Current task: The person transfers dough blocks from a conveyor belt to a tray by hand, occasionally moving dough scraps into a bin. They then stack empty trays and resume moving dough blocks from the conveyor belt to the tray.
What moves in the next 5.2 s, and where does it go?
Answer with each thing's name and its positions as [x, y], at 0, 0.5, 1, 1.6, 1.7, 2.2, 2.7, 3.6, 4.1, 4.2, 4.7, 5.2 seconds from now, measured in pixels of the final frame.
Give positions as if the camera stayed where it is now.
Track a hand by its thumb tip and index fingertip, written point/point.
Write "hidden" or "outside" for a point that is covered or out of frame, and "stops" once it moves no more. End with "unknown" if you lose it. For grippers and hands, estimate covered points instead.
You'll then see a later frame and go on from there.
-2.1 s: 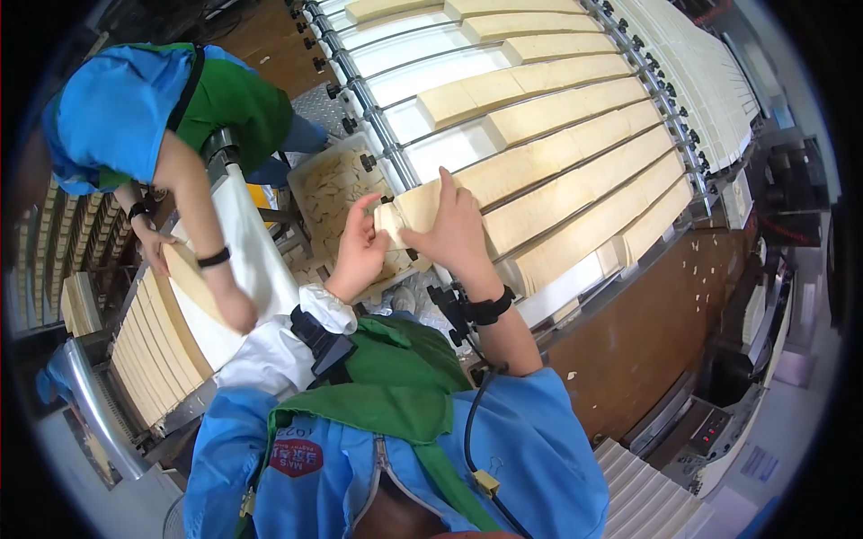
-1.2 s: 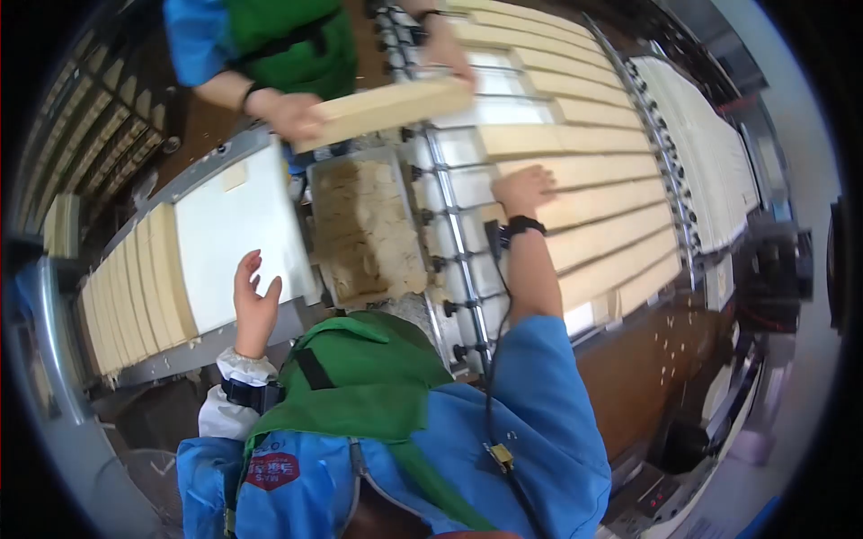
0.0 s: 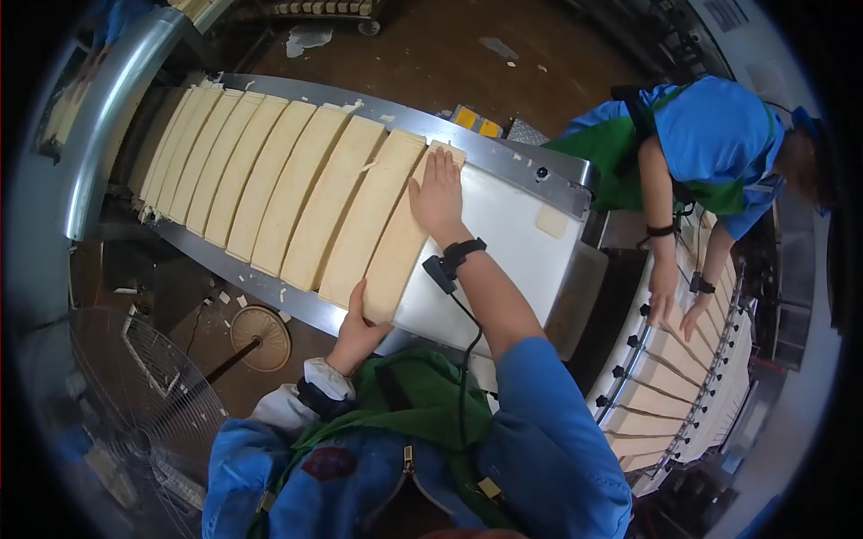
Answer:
long pale dough block: [407, 234] [418, 245] [495, 305] [588, 479] [585, 476] [594, 469] [605, 470] [613, 473] stops
left hand: [388, 324]/[362, 280] [405, 326]/[383, 283] [432, 319]/[440, 281] [573, 499]/[583, 475] [575, 501]/[583, 477] [581, 489]/[589, 469] [588, 470]/[593, 463] [595, 426]/[614, 408] [571, 490]/[580, 487] [568, 492]/[577, 489] [560, 486]/[572, 481] [561, 481]/[572, 474]
right hand: [412, 180]/[433, 152] [431, 180]/[459, 162] [538, 315]/[547, 295] [601, 484]/[618, 470] [597, 481]/[614, 464] [628, 455]/[623, 462] [617, 472]/[628, 469] [530, 508]/[536, 514] outside outside outside outside

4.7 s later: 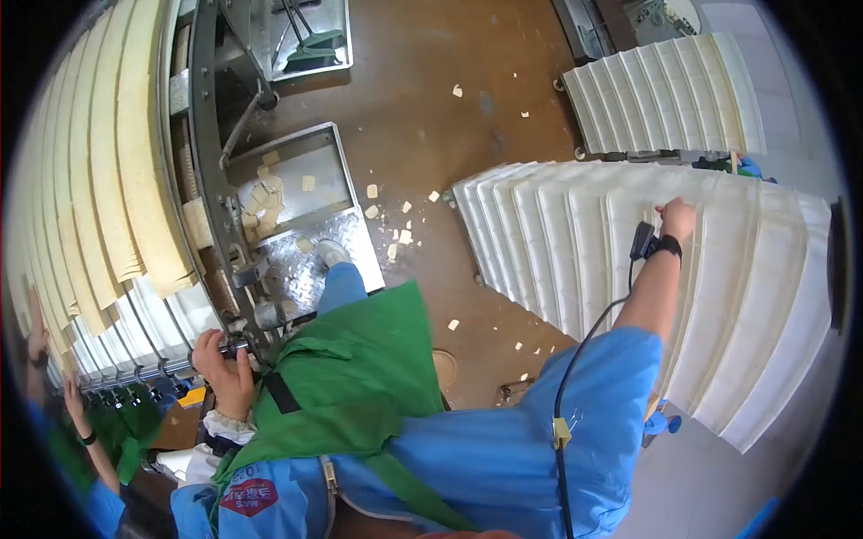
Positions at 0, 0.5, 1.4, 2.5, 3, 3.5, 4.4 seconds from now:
tall stack of white plastic trays: [641, 256] [651, 244] [669, 187] [618, 105] [628, 90] [504, 213] [504, 213]
empty white plastic tray: [793, 317] [800, 293] [827, 242] hidden hidden hidden hidden
right hand: [664, 203]/[671, 208] [624, 329]/[628, 329] [672, 257]/[663, 257] [606, 92]/[590, 86] [533, 83]/[518, 78] unknown

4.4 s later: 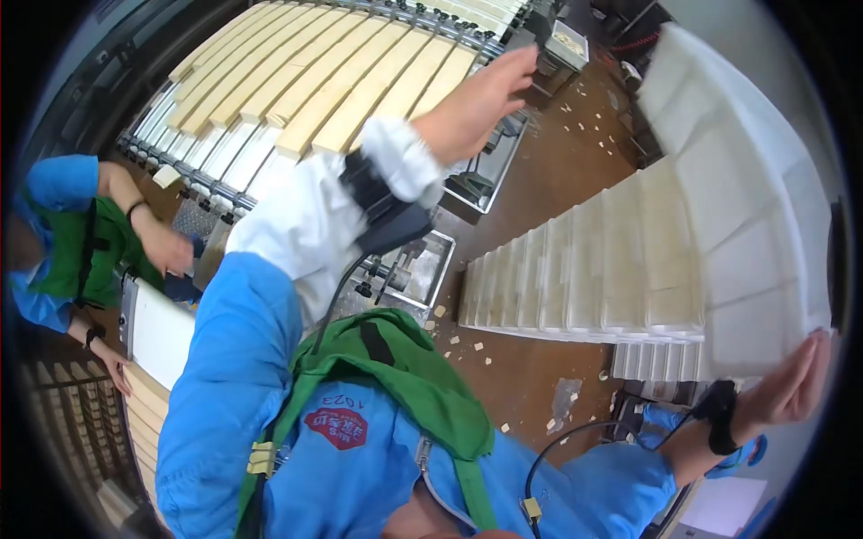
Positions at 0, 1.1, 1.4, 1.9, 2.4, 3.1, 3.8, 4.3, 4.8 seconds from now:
empty white plastic tray: [748, 202] [407, 332] [388, 319] [296, 293] [295, 297] [268, 282] [266, 280] [261, 278] [239, 273]
left hand: [526, 54]/[531, 59] [370, 368]/[378, 367] [346, 354]/[346, 342] [297, 361]/[291, 350] [304, 369]/[297, 361] [270, 334]/[255, 332] [273, 336]/[259, 338] [276, 333]/[259, 336] [300, 408]/[300, 414]
right hand: [811, 342]/[810, 329] [471, 324]/[481, 323] [441, 370]/[449, 365] [374, 333]/[371, 325] [368, 328]/[361, 324] [302, 292]/[318, 280] [308, 296]/[324, 284] [302, 295]/[316, 286] [286, 298]/[288, 286]

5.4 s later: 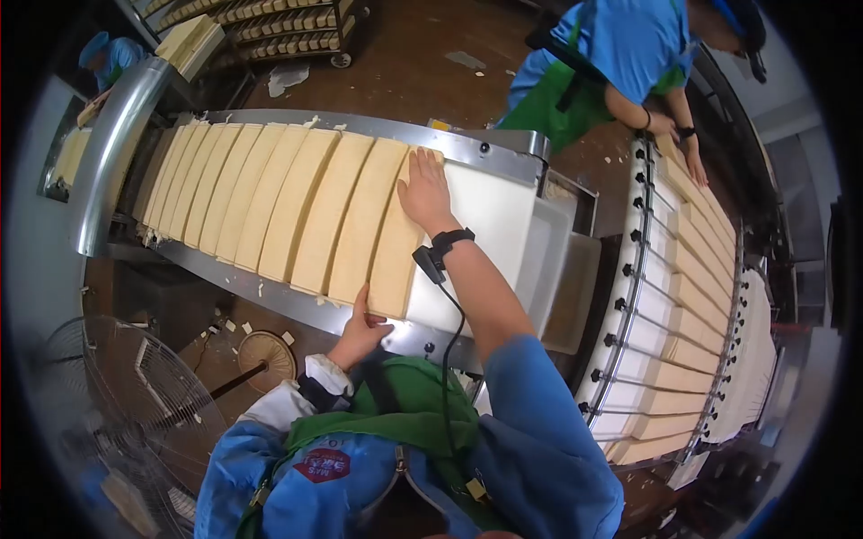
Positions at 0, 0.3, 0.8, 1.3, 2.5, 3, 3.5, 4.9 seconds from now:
long pale dough block: [401, 236] [407, 241] [467, 258] [568, 307] [657, 339] [669, 346] stops
long pale dough block: hidden hidden hidden hidden hidden hidden [533, 309] [402, 220]
left hand: [391, 328]/[364, 285] [394, 325]/[373, 282] [428, 317]/[416, 264] [528, 320]/[538, 283] [642, 333]/[634, 309] [617, 318]/[624, 303] [578, 332]/[584, 313] [394, 309]/[378, 277]
right hand: [403, 182]/[416, 154] [404, 179]/[418, 155] [498, 224]/[533, 206] [616, 334]/[629, 313] [649, 346]/[653, 349] [650, 340]/[671, 332] [645, 366]/[672, 369] [404, 174]/[421, 156]

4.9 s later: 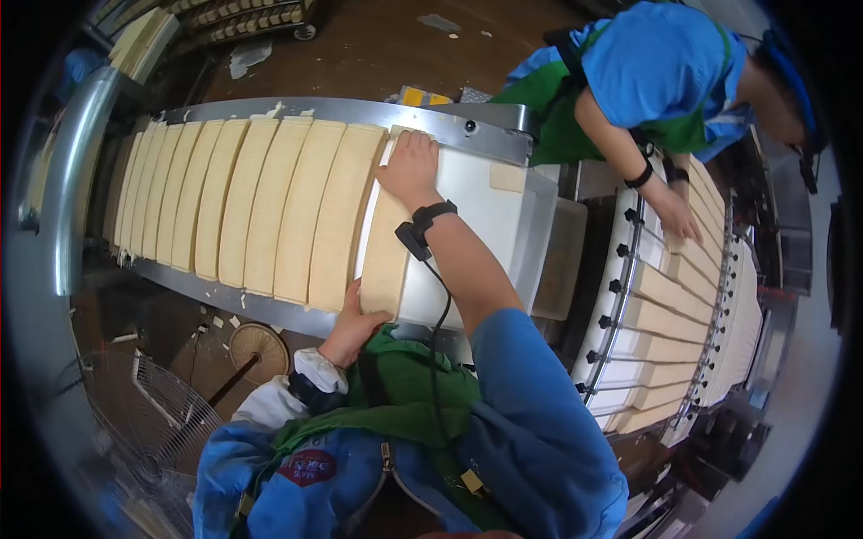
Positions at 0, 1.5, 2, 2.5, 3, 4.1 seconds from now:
long pale dough block: [391, 229] [677, 408] [666, 400] [700, 369] [677, 340] hidden
small dough scrap: hidden hidden [605, 377] [586, 320] [567, 332] hidden
long pale dough block: hidden hidden hidden hidden [505, 308] [359, 231]
left hand: [389, 315]/[367, 279] [622, 399]/[625, 369] [606, 382]/[616, 360] [578, 332]/[589, 303] [550, 346]/[555, 317] [365, 319]/[341, 283]
right hand: [385, 164]/[403, 142] [640, 395]/[651, 389] [618, 393]/[628, 388] [649, 335]/[673, 330] [627, 311]/[654, 303] [366, 170]/[377, 142]

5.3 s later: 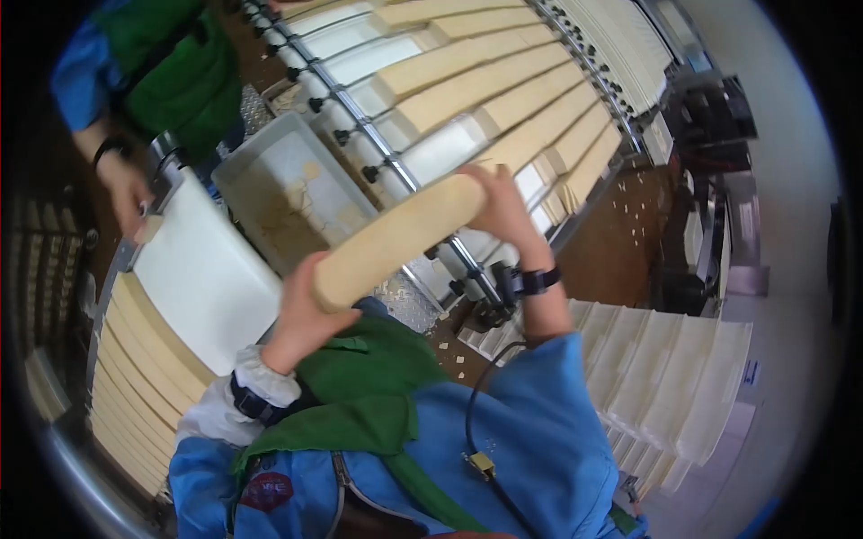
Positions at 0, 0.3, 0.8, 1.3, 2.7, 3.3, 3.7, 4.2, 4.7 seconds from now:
long pale dough block: [401, 240] [505, 233] [533, 210] [571, 185] hidden hidden hidden hidden hidden
long pale dough block: hidden hidden hidden hidden [164, 348] [197, 305] [252, 263] [421, 165] [445, 149]
left hand: [350, 312]/[325, 254] [476, 296]/[454, 259] [480, 253]/[468, 238] [486, 234]/[474, 214] [212, 389]/[195, 383] [222, 367]/[189, 347] [235, 333]/[208, 304] [388, 224]/[358, 181] [409, 177]/[377, 153]
right hand: [463, 219]/[458, 175] [529, 216]/[514, 182] [528, 162]/[545, 170] [507, 233]/[507, 209] [127, 322]/[117, 297] [194, 280]/[201, 211] [293, 225]/[270, 205] [470, 150]/[459, 118] [437, 168]/[449, 162]

